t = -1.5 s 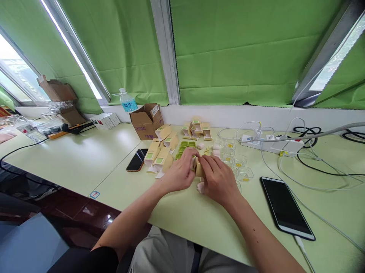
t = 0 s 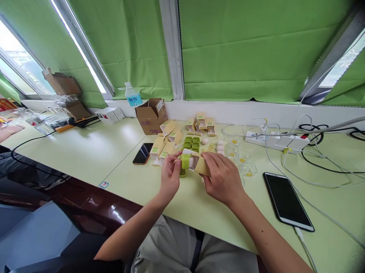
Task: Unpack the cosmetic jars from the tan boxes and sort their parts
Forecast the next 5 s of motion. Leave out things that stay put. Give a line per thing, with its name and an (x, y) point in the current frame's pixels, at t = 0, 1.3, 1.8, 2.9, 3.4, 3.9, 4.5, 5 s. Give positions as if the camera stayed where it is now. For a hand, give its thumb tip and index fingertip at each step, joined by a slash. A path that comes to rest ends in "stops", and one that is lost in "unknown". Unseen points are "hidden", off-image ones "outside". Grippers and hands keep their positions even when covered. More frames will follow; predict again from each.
tan cardboard box: (202, 165) (219, 169) (221, 169) (212, 172) (222, 197) stops
green jar cap: (185, 162) (185, 185) (180, 167) (170, 180) (167, 174) stops
pale pink inner pot: (192, 162) hidden hidden (176, 180) (173, 175) stops
clear outer jar: hidden hidden hidden (186, 189) (186, 189) (212, 187) (258, 182) (248, 183)
tiny yellow spatula: hidden (179, 183) (174, 165) (162, 180) (158, 173) (155, 172) (156, 173) (159, 173)
left hand: (181, 158)/(178, 163) (186, 184)/(181, 186) (177, 165)/(177, 167) (166, 179)/(165, 182) (162, 173)/(159, 175) (158, 173)/(156, 175) (159, 173)/(157, 175) (162, 172)/(159, 174)
right hand: (206, 172)/(201, 154) (222, 177)/(217, 158) (222, 177)/(218, 158) (219, 180)/(214, 164) (219, 204)/(233, 185) (179, 196)/(178, 186) (257, 188)/(255, 167) (262, 193)/(250, 175)

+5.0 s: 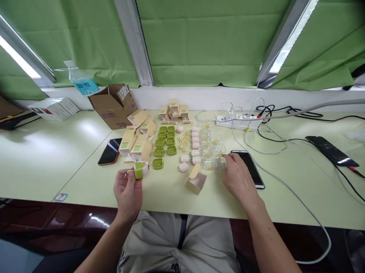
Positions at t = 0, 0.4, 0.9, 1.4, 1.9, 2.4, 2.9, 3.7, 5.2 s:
green jar cap: (139, 170) (163, 150) (174, 137) (171, 134) (168, 132) (156, 128) (155, 128) (161, 131) (160, 131)
pale pink inner pot: (145, 169) (170, 151) (180, 136) (176, 133) (172, 130) (180, 132) (181, 144) (175, 162) (175, 162)
left hand: (134, 170)/(131, 172) (161, 145)/(160, 148) (175, 132)/(178, 136) (177, 132)/(179, 129) (169, 126)/(175, 127) (164, 130)/(159, 121) (163, 132)/(158, 120) (168, 137)/(165, 123) (166, 134)/(162, 124)
right hand: (230, 169)/(221, 156) (209, 144)/(196, 136) (188, 135)/(175, 132) (180, 135)/(173, 134) (177, 134)/(170, 130) (180, 137)/(178, 128) (186, 145)/(180, 144) (178, 148)/(174, 152) (188, 131)/(188, 132)

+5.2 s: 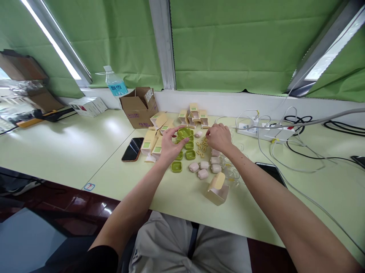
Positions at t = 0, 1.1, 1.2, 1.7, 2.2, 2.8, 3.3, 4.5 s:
tan cardboard box: (218, 191) (218, 191) (218, 191) (218, 161) (215, 140) (212, 142) (218, 138) (216, 144)
green jar cap: (183, 134) (177, 180) stops
left hand: (189, 138)/(185, 127) (174, 185)/(177, 174) (174, 185)/(177, 174) (183, 171)/(185, 159) (207, 146)/(205, 135) (204, 152)/(200, 140) (198, 155)/(202, 146) (201, 146)/(199, 152)
right hand: (209, 136)/(208, 137) (237, 176)/(235, 174) (230, 191)/(234, 175) (218, 169)/(221, 151) (217, 143)/(216, 135) (206, 149)/(210, 140) (218, 142)/(213, 141) (213, 145)/(214, 143)

